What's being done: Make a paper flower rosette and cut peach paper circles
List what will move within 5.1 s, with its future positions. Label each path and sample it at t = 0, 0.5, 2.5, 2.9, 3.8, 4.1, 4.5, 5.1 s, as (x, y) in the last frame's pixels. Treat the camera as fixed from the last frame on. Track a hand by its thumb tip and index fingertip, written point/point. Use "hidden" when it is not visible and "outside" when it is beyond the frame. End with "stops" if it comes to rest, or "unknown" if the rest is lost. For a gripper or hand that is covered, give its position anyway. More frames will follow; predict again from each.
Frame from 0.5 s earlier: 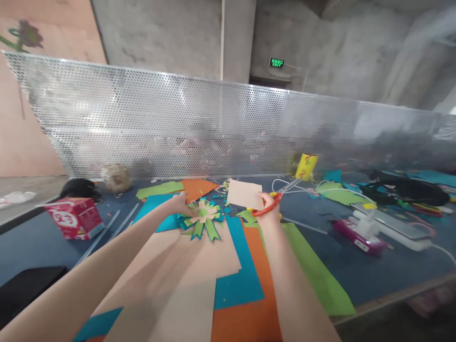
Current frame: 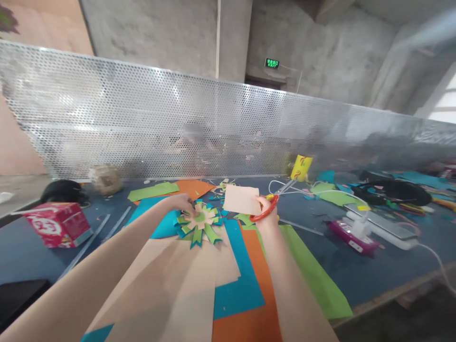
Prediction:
small peach paper square: (243, 199) (243, 200) (224, 211) (222, 215) (203, 228) (204, 231) (206, 228) (189, 219)
red and yellow scissors: (273, 202) (273, 203) (254, 203) (253, 203) (240, 209) (240, 210) (241, 209) (233, 212)
paper flower rosette: (199, 221) (186, 181) (146, 216) stops
left hand: (199, 211)/(194, 209) (183, 180)/(175, 181) unknown

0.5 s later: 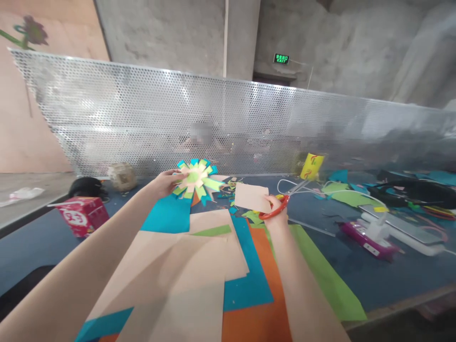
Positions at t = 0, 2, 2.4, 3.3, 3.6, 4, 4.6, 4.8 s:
small peach paper square: (252, 198) (232, 208) (231, 212) (213, 224) (214, 226) (216, 224) (200, 215) (197, 216)
red and yellow scissors: (282, 201) (263, 200) (262, 201) (249, 206) (249, 207) (250, 207) (242, 209) (243, 209)
paper flower rosette: (196, 179) (160, 211) stops
right hand: (266, 195)/(270, 198) (246, 202)/(250, 202) (243, 201)/(248, 202) (229, 211)/(237, 209) (230, 212)/(237, 209) (230, 209)/(239, 209) (221, 214)/(231, 213) (223, 209)/(233, 210)

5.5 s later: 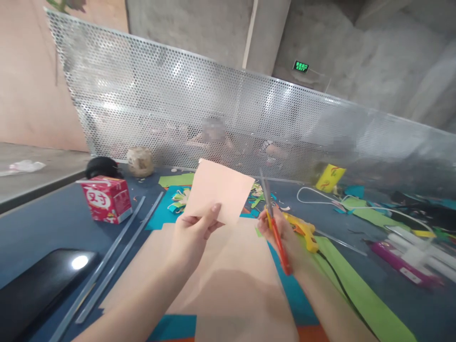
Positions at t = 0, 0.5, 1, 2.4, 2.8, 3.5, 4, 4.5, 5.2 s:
small peach paper square: (219, 194) (224, 198) (224, 201) (228, 204) (227, 203) (224, 193) (225, 195) (220, 190) (217, 186)
red and yellow scissors: (272, 220) (262, 230) (263, 228) (266, 232) (265, 229) (263, 224) stops
left hand: (219, 204)/(220, 203) (227, 212)/(229, 209) (232, 217)/(231, 217) (239, 221)/(238, 218) (237, 219)/(237, 219) (227, 214)/(227, 219) (228, 216)/(228, 220) (219, 208)/(219, 216) (212, 204)/(213, 212)
right hand: (255, 222)/(261, 221) (246, 234)/(251, 233) (251, 232)/(251, 233) (253, 232)/(253, 239) unknown

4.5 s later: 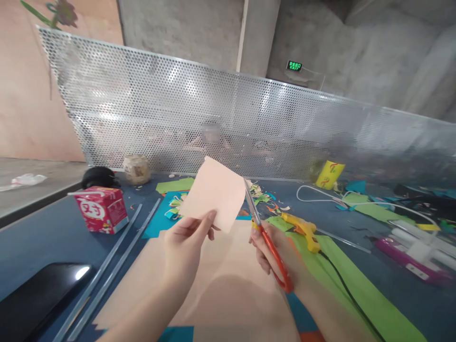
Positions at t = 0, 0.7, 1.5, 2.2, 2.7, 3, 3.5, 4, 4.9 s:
left hand: (214, 213)/(214, 221) (207, 209)/(208, 217) (206, 207)/(207, 214) (204, 204)/(205, 209) (198, 200)/(199, 208) (201, 203)/(202, 212) (201, 202)/(203, 209) (194, 199)/(196, 204) (197, 199)/(198, 203)

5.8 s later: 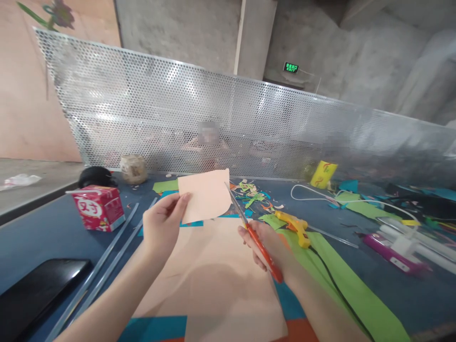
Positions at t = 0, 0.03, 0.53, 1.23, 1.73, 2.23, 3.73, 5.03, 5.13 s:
small peach paper square: (205, 195) (205, 195) (207, 197) (212, 198) (210, 199) (212, 199) (215, 200) (214, 197) (212, 195)
left hand: (188, 195)/(189, 198) (188, 195)/(189, 198) (192, 195)/(194, 202) (201, 199)/(205, 201) (208, 209)/(198, 216) (204, 206)/(201, 206) (213, 212)/(204, 205) (204, 205)/(194, 194) (201, 201)/(191, 191)

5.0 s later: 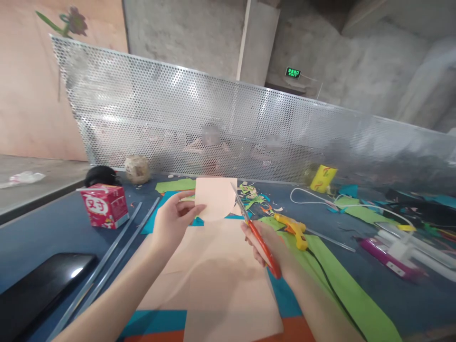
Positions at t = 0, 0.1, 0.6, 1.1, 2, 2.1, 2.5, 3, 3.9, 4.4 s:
small peach paper square: (216, 198) (214, 196) (206, 195) (199, 199) (211, 201) (213, 200) (214, 202) (213, 202) stops
left hand: (206, 204)/(196, 194) (203, 201)/(194, 192) (196, 194)/(191, 195) (186, 192)/(183, 192) (205, 203)/(199, 200) (207, 206)/(202, 201) (210, 208)/(205, 202) (208, 207)/(203, 203) (207, 206)/(201, 205) (204, 202)/(198, 202)
right hand: (237, 224)/(248, 237) (237, 224)/(249, 237) (234, 227)/(245, 237) (231, 233)/(242, 243) (234, 228)/(241, 242) (236, 226)/(242, 240) stops

